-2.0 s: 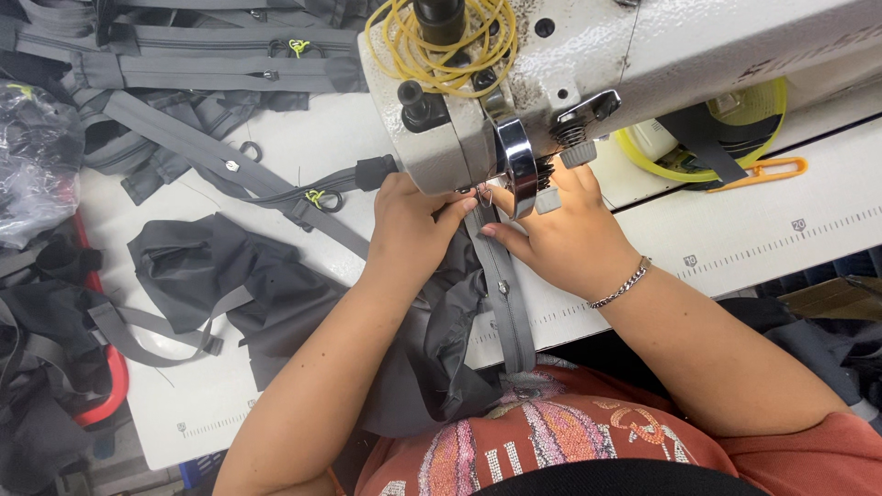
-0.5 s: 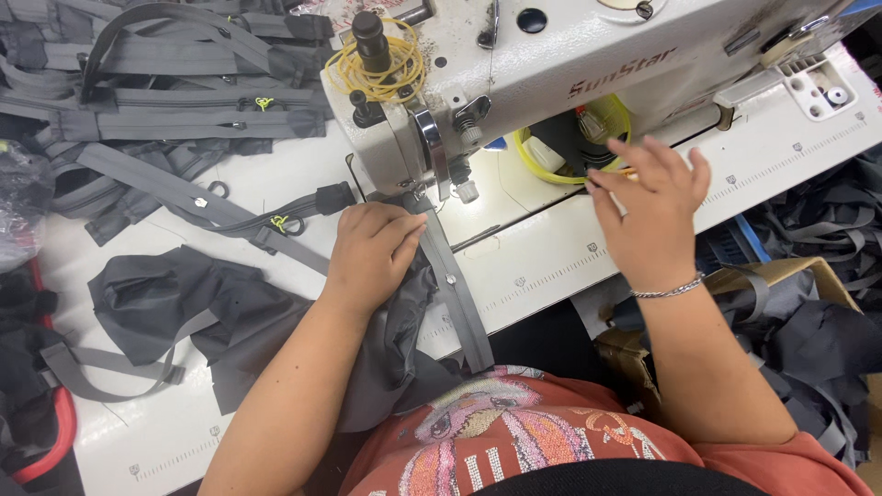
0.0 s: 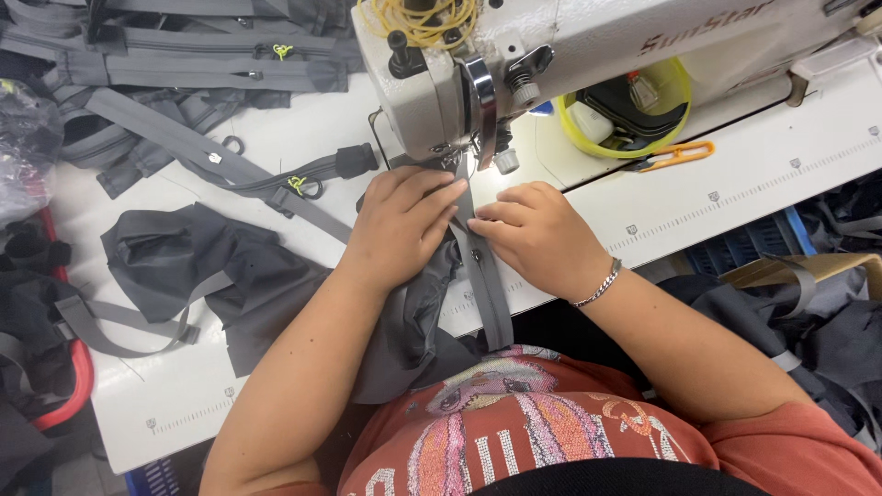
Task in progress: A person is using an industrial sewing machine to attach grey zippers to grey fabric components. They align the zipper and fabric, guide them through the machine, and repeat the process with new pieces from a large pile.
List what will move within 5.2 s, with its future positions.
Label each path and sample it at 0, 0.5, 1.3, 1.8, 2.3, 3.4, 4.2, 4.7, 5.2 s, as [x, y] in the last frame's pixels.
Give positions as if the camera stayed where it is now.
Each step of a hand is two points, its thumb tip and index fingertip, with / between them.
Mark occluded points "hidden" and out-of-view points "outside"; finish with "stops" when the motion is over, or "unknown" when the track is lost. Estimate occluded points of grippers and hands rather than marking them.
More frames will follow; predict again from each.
dark grey fabric panel with straps: [276, 292] [282, 284] [283, 278] [283, 278] [281, 279] [282, 270] stops
small dark grey fabric strip: [542, 149] [467, 186] [464, 202] [468, 217] stops
left hand: [455, 210]/[463, 192] [462, 221]/[453, 211] [461, 222]/[448, 210] [457, 215]/[446, 191] [456, 203]/[447, 180] [452, 197]/[447, 176] stops
right hand: [488, 235]/[472, 231] [475, 241]/[470, 243] [490, 179]/[516, 197] [476, 185]/[495, 193] [472, 189]/[477, 193] [470, 180]/[476, 189] [471, 180]/[479, 190] [471, 185]/[477, 194] [476, 184]/[486, 192]

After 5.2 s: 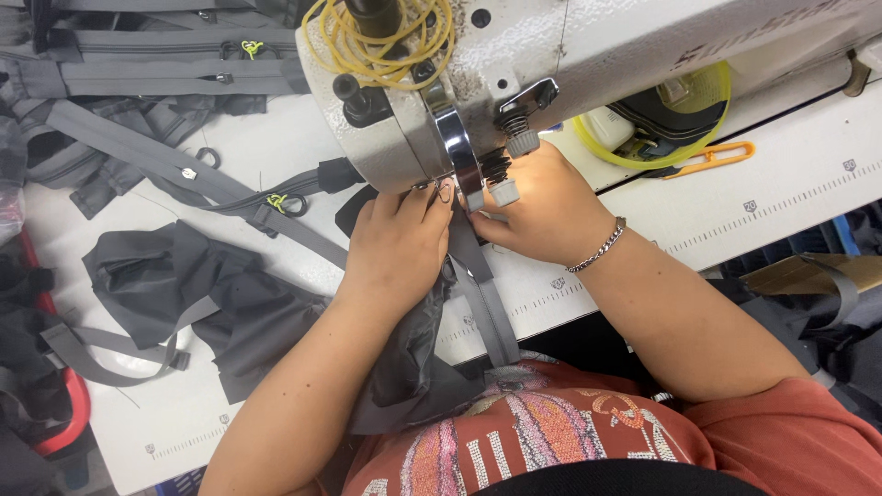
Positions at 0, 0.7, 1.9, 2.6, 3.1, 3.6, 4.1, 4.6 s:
grey zipper: [481, 293] [479, 298] [482, 297] [466, 305] [471, 331] [477, 327] [501, 364] [487, 359]
dark grey fabric panel with straps: [262, 310] [259, 313] [256, 323] [272, 346] [275, 353] [327, 376] [329, 380] [333, 384]
small dark grey fabric strip: [467, 244] [467, 251] [450, 215] [452, 227] stops
left hand: [445, 215]/[447, 190] [451, 224]/[450, 199] [443, 265]/[454, 226] [384, 377]/[407, 333] [444, 397]/[406, 339] [482, 468]/[478, 461] [455, 316]/[476, 290] [438, 314]/[457, 285]
right hand: [474, 204]/[484, 213] [462, 202]/[467, 217] [465, 289]/[462, 253] [443, 318]/[449, 289] [441, 343]/[430, 313] [460, 356]/[449, 329] [478, 392]/[472, 375] [489, 372]/[485, 355]

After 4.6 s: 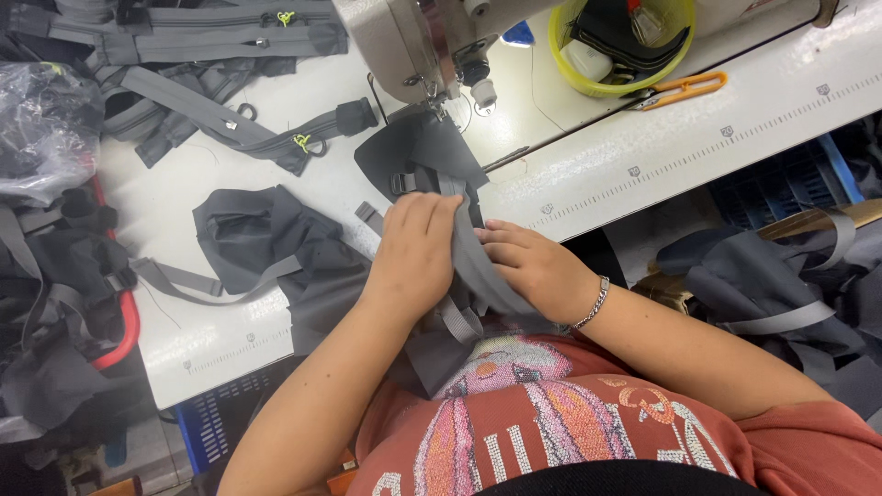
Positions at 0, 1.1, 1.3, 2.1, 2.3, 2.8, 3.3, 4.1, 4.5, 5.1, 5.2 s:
grey zipper: [481, 269] [478, 277] [472, 278] [444, 238] [439, 240] [437, 225] stops
dark grey fabric panel with straps: [345, 282] [339, 277] [340, 270] [319, 245] [315, 245] [317, 243] [310, 254] stops
small dark grey fabric strip: [451, 154] [452, 154] [454, 157] [426, 148] [419, 148] [429, 158] [441, 148] [434, 147] [435, 145] [457, 152] [456, 151]
left hand: [437, 227]/[455, 206] [451, 225]/[470, 186] [455, 204]/[464, 174] [413, 155]/[425, 144] [412, 154]/[423, 145] [431, 170]/[447, 156] [440, 185]/[428, 149] [420, 170]/[444, 149] [417, 161]/[445, 140] [450, 175]/[463, 165] [453, 170]/[463, 161]
right hand: [482, 276]/[480, 266] [491, 277]/[493, 277] [490, 286]/[495, 284] [468, 231]/[461, 237] [465, 218]/[462, 218] [472, 212]/[463, 213] [471, 218]/[465, 223] stops

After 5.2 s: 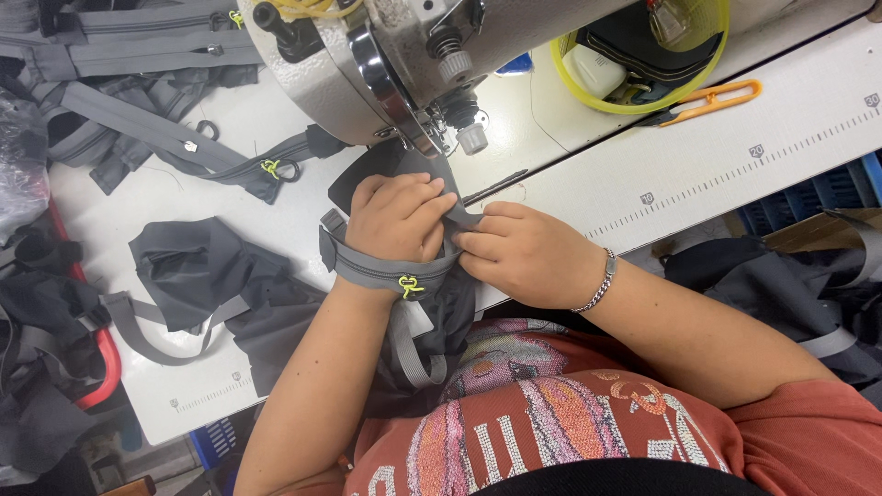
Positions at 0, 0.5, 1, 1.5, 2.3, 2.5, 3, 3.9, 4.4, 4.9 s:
grey zipper: [422, 273] [421, 269] [427, 250] [423, 231] [444, 249] [451, 268] [457, 296] [459, 278] stops
dark grey fabric panel with straps: [289, 310] [281, 316] [283, 316] [276, 308] [282, 325] [292, 334] stops
small dark grey fabric strip: [444, 186] [430, 181] [430, 167] [430, 158] [428, 174] [428, 174] [426, 170] stops
left hand: [442, 202]/[452, 191] [449, 215]/[453, 205] [445, 201]/[452, 188] [436, 180]/[442, 170] [467, 327]/[468, 280] [474, 338]/[467, 288] [441, 232]/[458, 193] [436, 209]/[448, 194] [439, 215]/[454, 197] [440, 230]/[458, 208]
right hand: [468, 266]/[462, 265] [469, 265]/[466, 261] [473, 242]/[471, 243] [467, 220]/[464, 227] [469, 291]/[475, 286] [472, 302]/[473, 293] [469, 302]/[474, 295] stops

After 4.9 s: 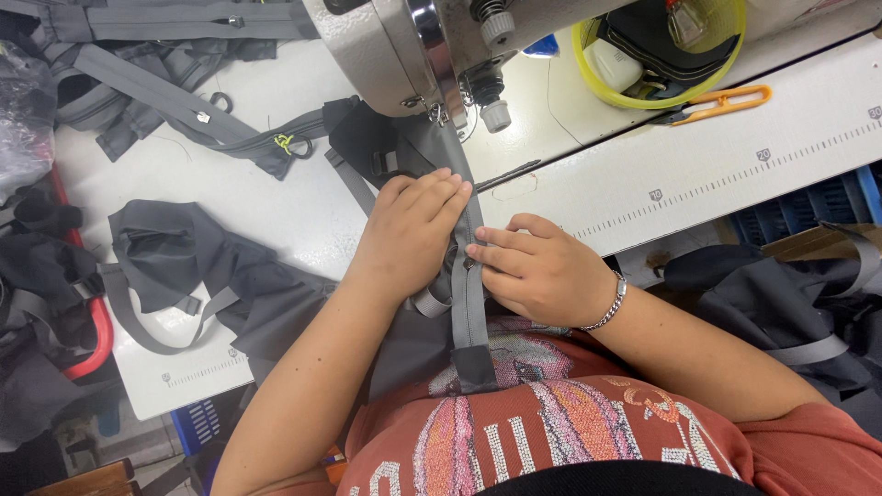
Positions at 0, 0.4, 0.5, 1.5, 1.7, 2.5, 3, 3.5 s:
grey zipper: [467, 265] [468, 266] [468, 266] [469, 247] [464, 237] [446, 216] stops
dark grey fabric panel with straps: [300, 303] [301, 303] [301, 303] [301, 285] [295, 276] [280, 264] stops
small dark grey fabric strip: [437, 149] [442, 150] [445, 151] [452, 140] [448, 134] hidden hidden hidden
left hand: [449, 216]/[469, 194] [447, 212]/[472, 193] [444, 215]/[469, 194] [449, 194]/[465, 171] [443, 181]/[459, 162] [424, 158]/[433, 158] [420, 157]/[437, 156] [421, 150]/[435, 150]
right hand: [478, 284]/[487, 281] [480, 283]/[487, 281] [479, 283]/[486, 281] [482, 247]/[489, 253] [476, 236]/[483, 242] [460, 209]/[460, 211] stops

